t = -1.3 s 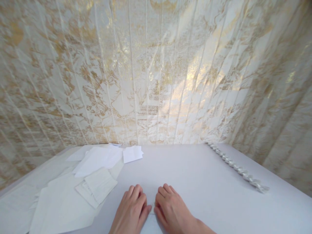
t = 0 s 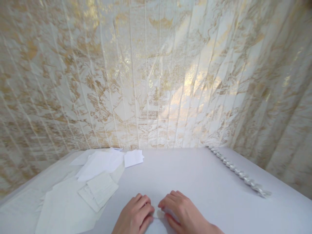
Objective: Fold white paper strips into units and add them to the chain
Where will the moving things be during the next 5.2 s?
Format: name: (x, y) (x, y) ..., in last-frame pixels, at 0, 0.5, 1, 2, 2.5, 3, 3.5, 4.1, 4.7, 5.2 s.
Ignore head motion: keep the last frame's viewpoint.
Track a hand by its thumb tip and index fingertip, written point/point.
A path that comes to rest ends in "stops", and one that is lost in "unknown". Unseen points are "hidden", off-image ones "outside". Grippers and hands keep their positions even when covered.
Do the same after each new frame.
small folded white paper strip: (157, 214) (154, 209) (151, 203) (155, 211) (152, 211) (152, 207) (151, 212) (154, 215) (149, 207) (148, 206)
left hand: (151, 217)/(153, 218) (147, 207)/(148, 214) (154, 205)/(150, 200) unknown
right hand: (171, 215)/(160, 212) (155, 212)/(156, 215) (158, 208)/(151, 205) (157, 207)/(146, 213) (158, 212)/(144, 204) (151, 206)/(151, 211) (152, 206)/(153, 215) (163, 191)/(158, 180) (162, 192)/(159, 182) (158, 218)/(150, 215)

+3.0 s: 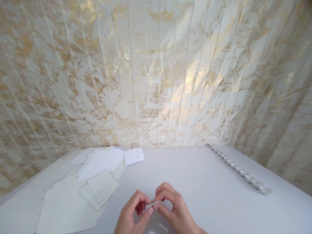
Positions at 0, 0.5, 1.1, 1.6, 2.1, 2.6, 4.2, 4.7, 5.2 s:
small folded white paper strip: (153, 205) (153, 210) (155, 213) (150, 205) (150, 204) (148, 207) (153, 211) (153, 209) (154, 205)
left hand: (152, 205)/(148, 211) (151, 208)/(145, 220) (152, 209)/(147, 222) (148, 200)/(145, 210) (150, 200)/(146, 207) (150, 201)/(146, 212) unknown
right hand: (152, 204)/(153, 209) (153, 204)/(154, 213) (165, 189)/(159, 178) (163, 190)/(160, 180) (159, 216)/(151, 213) (160, 219)/(148, 220) (155, 204)/(154, 205) (153, 200)/(158, 208) (157, 195)/(160, 204)

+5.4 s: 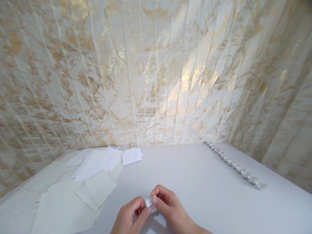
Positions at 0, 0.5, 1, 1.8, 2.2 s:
left hand: (151, 204)/(144, 221) (150, 200)/(144, 218) (146, 201)/(148, 199) (144, 209)/(146, 211) (144, 205)/(146, 211)
right hand: (152, 198)/(153, 204) (152, 197)/(152, 206) (151, 204)/(149, 200) (155, 206)/(151, 206) (155, 204)/(154, 207)

